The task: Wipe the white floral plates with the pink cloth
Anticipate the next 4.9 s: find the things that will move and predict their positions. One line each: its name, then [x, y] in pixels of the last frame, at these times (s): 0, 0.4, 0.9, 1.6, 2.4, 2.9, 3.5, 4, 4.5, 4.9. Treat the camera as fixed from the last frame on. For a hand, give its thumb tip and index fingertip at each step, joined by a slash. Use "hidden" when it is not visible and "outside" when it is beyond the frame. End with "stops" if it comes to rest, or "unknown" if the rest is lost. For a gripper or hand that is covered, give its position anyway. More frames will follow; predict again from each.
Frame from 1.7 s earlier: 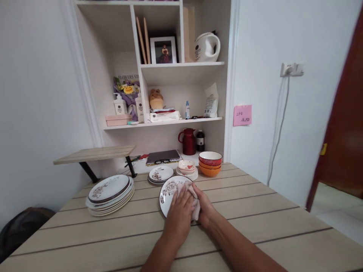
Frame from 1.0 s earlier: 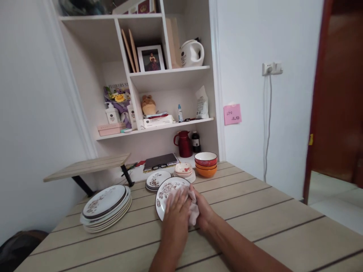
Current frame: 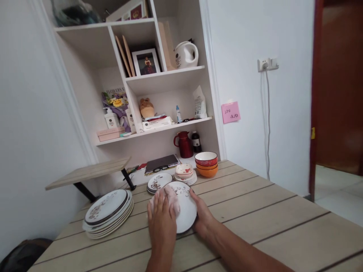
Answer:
white floral plate with dark rim: [178, 207] [174, 208] [179, 200] [185, 194] [179, 204] [174, 213] [175, 213] [181, 203] [174, 211] [175, 213]
pink cloth: [169, 199] [178, 200] [187, 203] [190, 209] [185, 207] [189, 213] [175, 203] [182, 205] [190, 214] [171, 202]
left hand: [170, 206]/[169, 193] [176, 207]/[177, 192] [185, 211]/[188, 195] [190, 218]/[194, 201] [185, 215]/[184, 197] [190, 220]/[191, 203] [176, 211]/[173, 195] [186, 214]/[184, 198] [191, 222]/[194, 204] [173, 209]/[170, 195]
right hand: [189, 189]/[177, 194] [186, 190]/[173, 196] [191, 185]/[179, 191] [198, 180]/[183, 185] [191, 186]/[176, 194] [187, 190]/[174, 203] [186, 191]/[174, 198] [193, 185]/[180, 191] [187, 190]/[175, 202] [187, 190]/[174, 197]

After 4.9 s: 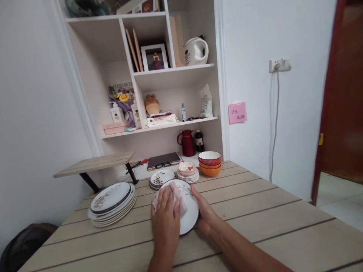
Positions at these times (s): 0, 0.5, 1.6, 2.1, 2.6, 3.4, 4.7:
white floral plate with dark rim: [178, 207] [181, 203] [183, 205] [179, 207] [181, 208] [183, 209] [192, 216]
pink cloth: [174, 196] [184, 199] [183, 207] [174, 208] [181, 203] [181, 217] [182, 199]
left hand: [175, 203]/[173, 190] [183, 208]/[186, 193] [166, 201]/[176, 195] [166, 202]/[177, 197] [168, 201]/[180, 197] [169, 201]/[181, 197] [172, 200]/[187, 200]

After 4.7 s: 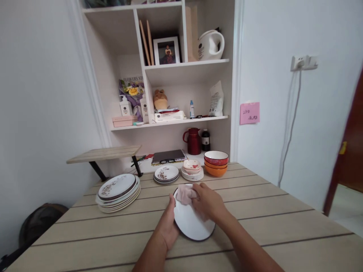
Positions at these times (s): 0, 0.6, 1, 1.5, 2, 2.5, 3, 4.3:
white floral plate with dark rim: [194, 212] [190, 208] [189, 206] [184, 205] [187, 207] stops
pink cloth: [185, 195] [190, 186] [181, 216] [191, 217] [189, 198] [183, 195] [182, 190] [187, 212]
left hand: [175, 194]/[190, 196] [173, 195]/[186, 194] [174, 194]/[185, 193] [175, 195]/[180, 192] [175, 195]/[181, 191] [174, 195]/[180, 190] [175, 194]/[181, 191] [173, 195]/[184, 193]
right hand: [196, 200]/[194, 194] [199, 194]/[194, 181] [186, 211]/[176, 208] [198, 213]/[189, 211] [197, 196]/[189, 190] [187, 211]/[178, 196] [187, 191]/[192, 191] [189, 216]/[186, 217]

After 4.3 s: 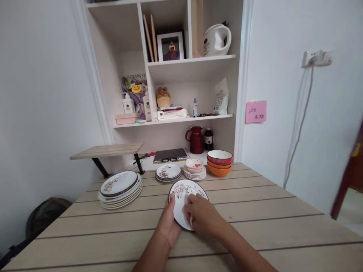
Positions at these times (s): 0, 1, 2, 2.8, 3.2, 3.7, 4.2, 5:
pink cloth: [188, 211] [190, 196] [179, 211] [182, 188] [181, 189] [193, 211] [189, 191] [195, 193]
right hand: [191, 215]/[188, 216] [197, 206]/[187, 197] [188, 221]/[178, 211] [184, 197]/[176, 188] [183, 201]/[174, 195] [198, 219]/[191, 211] [194, 196]/[186, 188] [201, 200]/[192, 192]

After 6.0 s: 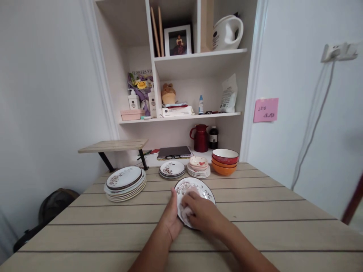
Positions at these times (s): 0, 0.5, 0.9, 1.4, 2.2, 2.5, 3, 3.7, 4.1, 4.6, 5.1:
white floral plate with dark rim: [195, 202] [195, 205] [195, 203] [194, 204] [187, 198] [188, 200] [192, 199] [180, 195] [186, 198] [192, 202] [186, 199]
pink cloth: [188, 206] [199, 199] [184, 197] [197, 210] [188, 203] [185, 189] [184, 208] [182, 205] [191, 184] [180, 191] [189, 207]
left hand: [176, 188]/[193, 190] [177, 188]/[193, 189] [176, 187]/[193, 189] [176, 189]/[192, 190] [170, 188]/[187, 186] [172, 187]/[187, 186] [172, 188]/[190, 188] [165, 187]/[179, 185] [171, 186]/[183, 185] [173, 186]/[188, 187] [170, 187]/[184, 185]
right hand: [193, 217]/[185, 207] [205, 203]/[200, 195] [191, 211]/[180, 198] [204, 217]/[195, 206] [198, 213]/[184, 200] [193, 202]/[180, 187] [195, 217]/[184, 209] [191, 213]/[182, 206] [196, 195]/[187, 183] [185, 204]/[174, 194] [196, 211]/[189, 205]

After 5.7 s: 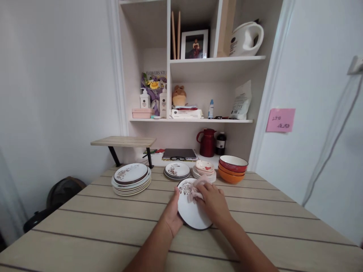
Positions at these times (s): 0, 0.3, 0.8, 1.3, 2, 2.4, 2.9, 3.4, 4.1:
pink cloth: [199, 187] [192, 206] [196, 188] [184, 196] [188, 187] [196, 209] [195, 216] [205, 184] [183, 184]
right hand: [197, 196]/[194, 190] [196, 211]/[191, 204] [198, 198]/[194, 190] [189, 207]/[181, 197] [189, 206]/[182, 195] [200, 218]/[195, 209] [201, 225]/[194, 216] [206, 194]/[200, 186] [182, 199]/[179, 195]

